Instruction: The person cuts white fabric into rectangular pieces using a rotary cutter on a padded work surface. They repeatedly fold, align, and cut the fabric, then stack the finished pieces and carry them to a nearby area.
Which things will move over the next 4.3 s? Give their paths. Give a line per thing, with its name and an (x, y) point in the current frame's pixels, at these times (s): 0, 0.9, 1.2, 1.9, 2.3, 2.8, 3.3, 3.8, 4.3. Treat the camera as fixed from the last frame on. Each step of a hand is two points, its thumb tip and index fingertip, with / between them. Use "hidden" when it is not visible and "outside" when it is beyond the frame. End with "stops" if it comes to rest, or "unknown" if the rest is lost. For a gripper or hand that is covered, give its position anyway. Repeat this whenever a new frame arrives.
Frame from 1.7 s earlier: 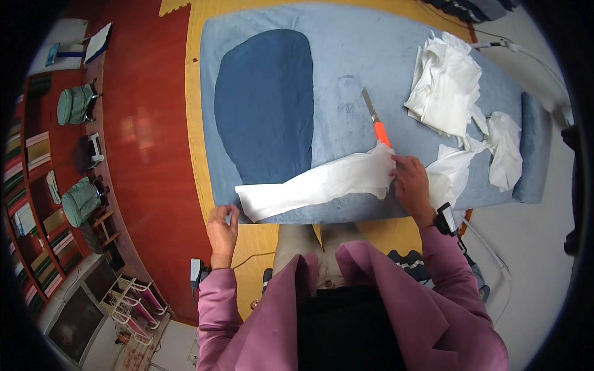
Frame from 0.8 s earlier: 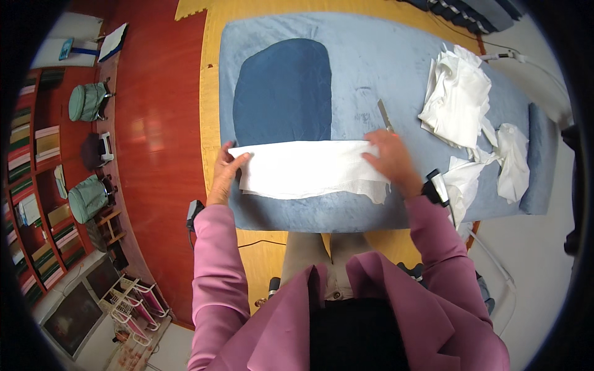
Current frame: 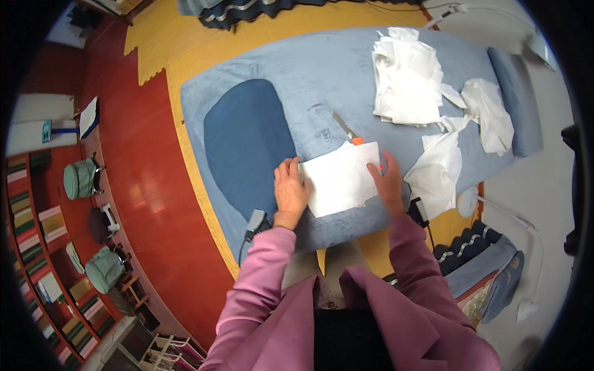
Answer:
white fabric strip: (342, 179) (426, 66) (417, 74) (413, 83) stops
large white fabric sheet: (436, 172) (436, 172) (448, 166) (433, 176) (389, 187) (374, 195) (380, 172) (356, 183) (356, 192)
left hand: (304, 180)/(298, 159) (406, 95)/(388, 84) (405, 99)/(398, 75) (403, 211)/(409, 206) (285, 220)/(286, 218) (289, 166)/(270, 166) (199, 245)/(195, 241) (237, 245)/(242, 249) (302, 192)/(299, 187)
right hand: (369, 164)/(379, 153) (440, 77)/(433, 64) (452, 138)/(452, 133) (450, 166)/(449, 168) (454, 188)/(450, 184) (452, 189)/(449, 182) (488, 184)/(484, 176) (460, 182)/(460, 182) (463, 185)/(471, 183)

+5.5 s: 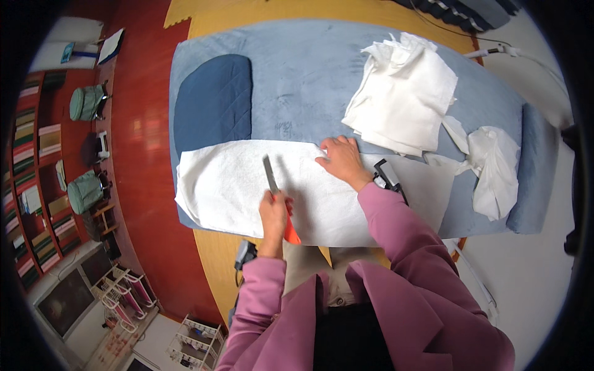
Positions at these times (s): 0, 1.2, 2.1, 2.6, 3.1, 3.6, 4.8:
orange utility knife: (278, 198) (319, 194) (317, 215) (316, 213) (321, 191) (324, 187) (324, 186)
large white fabric sheet: (314, 195) (293, 188) (288, 193) (290, 190) (282, 188) stops
left hand: (280, 187)/(284, 194) (326, 200)/(318, 203) (323, 221)/(318, 225) (325, 212)/(318, 217) (329, 193)/(322, 198) (333, 188)/(326, 194) (333, 187)/(326, 193)
right hand: (321, 161)/(326, 152) (319, 149)/(325, 146) (316, 135)/(318, 130) (322, 135)/(327, 137) (320, 143)/(321, 139) (321, 147)/(321, 142) (327, 139)/(328, 137)

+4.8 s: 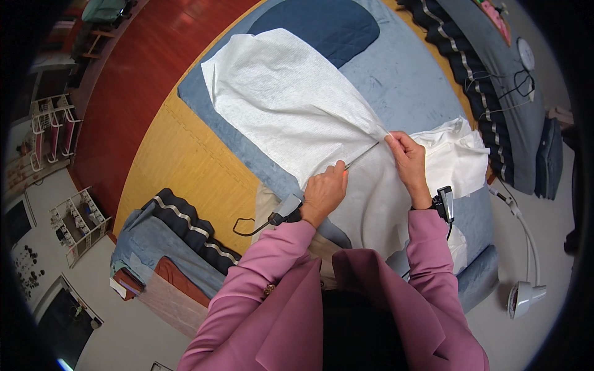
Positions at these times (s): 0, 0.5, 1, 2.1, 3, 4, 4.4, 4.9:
orange utility knife: (348, 166) (352, 167) (354, 168) (358, 164) (310, 187) (377, 150) (333, 176) (261, 177)
large white fabric sheet: (329, 134) (331, 135) (333, 135) (324, 144) (359, 140) (345, 170) (383, 195) (450, 224)
left hand: (346, 173)/(337, 173) (349, 173)/(341, 173) (353, 175)/(344, 174) (347, 174)/(346, 175) (307, 195)/(299, 195) (351, 177)/(344, 174) (326, 183)/(320, 181) (251, 186)/(249, 183)
right hand: (387, 138)/(385, 137) (385, 139)/(384, 138) (389, 141)/(388, 140) (373, 163)/(373, 155) (415, 166)/(411, 166) (391, 227)/(386, 224) (483, 231)/(468, 227) (528, 298)/(558, 232)

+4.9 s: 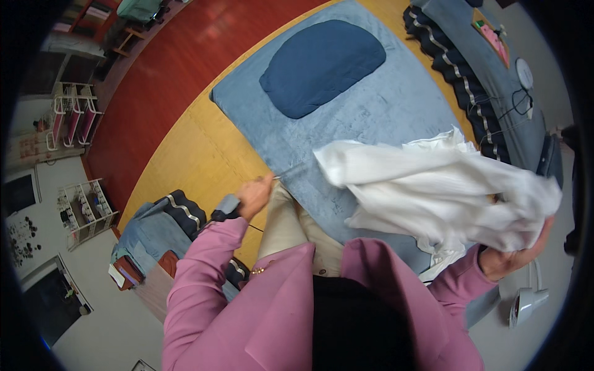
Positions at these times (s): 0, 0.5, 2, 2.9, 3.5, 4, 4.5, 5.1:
orange utility knife: (278, 176) (281, 137) (333, 197) (323, 195) (261, 108) (318, 108) stops
large white fabric sheet: (441, 195) (404, 184) (387, 184) (368, 207) (369, 213) (391, 213) (402, 227) (365, 182)
left hand: (268, 184)/(266, 181) (293, 159)/(284, 150) (340, 209)/(341, 188) (325, 208)/(332, 181) (265, 120)/(249, 109) (363, 166)/(380, 151) (381, 162)/(368, 160) (356, 222)/(364, 220)
right hand: (525, 249)/(542, 193) (423, 157)/(402, 157) (411, 185)/(416, 180) (349, 216)/(343, 202) (388, 221)/(381, 203) (417, 257)/(411, 251) (443, 273)/(440, 262) (371, 231)/(381, 212)

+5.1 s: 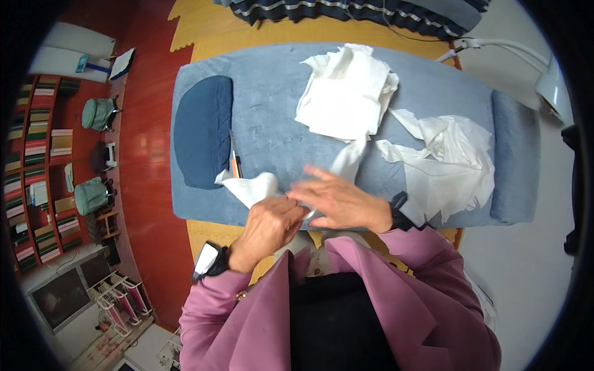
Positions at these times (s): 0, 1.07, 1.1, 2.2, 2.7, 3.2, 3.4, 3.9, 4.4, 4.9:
large white fabric sheet: (269, 190) (303, 182) (303, 186) (301, 203) (309, 204) (307, 194) (308, 194) (309, 194) (316, 188) (349, 188)
left hand: (296, 220)/(298, 214) (228, 182)/(225, 178) (227, 187)/(225, 183) (248, 197)/(246, 194) (245, 198)/(242, 196) (246, 187)/(242, 187) (248, 199)/(246, 197) (242, 203)/(244, 200) (259, 197)/(258, 189) (380, 187)/(372, 184)
right hand: (322, 211)/(309, 193) (383, 156)/(382, 153) (383, 160)/(382, 157) (351, 200)/(361, 213) (379, 186)/(383, 194) (320, 204)/(319, 195) (337, 193)/(337, 185) (363, 183)/(367, 187) (328, 202)/(329, 182) (401, 181)/(378, 182)

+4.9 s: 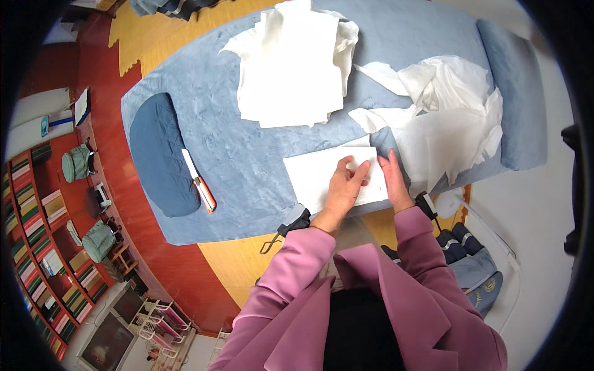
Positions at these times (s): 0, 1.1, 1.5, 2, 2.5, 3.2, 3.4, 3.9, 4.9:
large white fabric sheet: (329, 176) (291, 71) stops
white fabric rectangle with ragged edge: (444, 144) (444, 144) (442, 147) (401, 182) (303, 197) (292, 216) (292, 200) (296, 190) (341, 182)
left hand: (366, 168)/(358, 163) (270, 91)/(257, 81) (338, 127)/(339, 124) (330, 179)/(331, 178) (231, 195)/(225, 197) (233, 223)/(231, 218) (228, 194)/(223, 192) (237, 202)/(225, 203) (328, 193)/(317, 183)
right hand: (391, 149)/(364, 155) (386, 189)/(392, 184) (409, 178)/(422, 180) (355, 207)/(345, 204) (373, 211)/(373, 209) (397, 205)/(392, 206) (390, 166)/(383, 169) (307, 209)/(308, 188) (365, 190)/(369, 186)

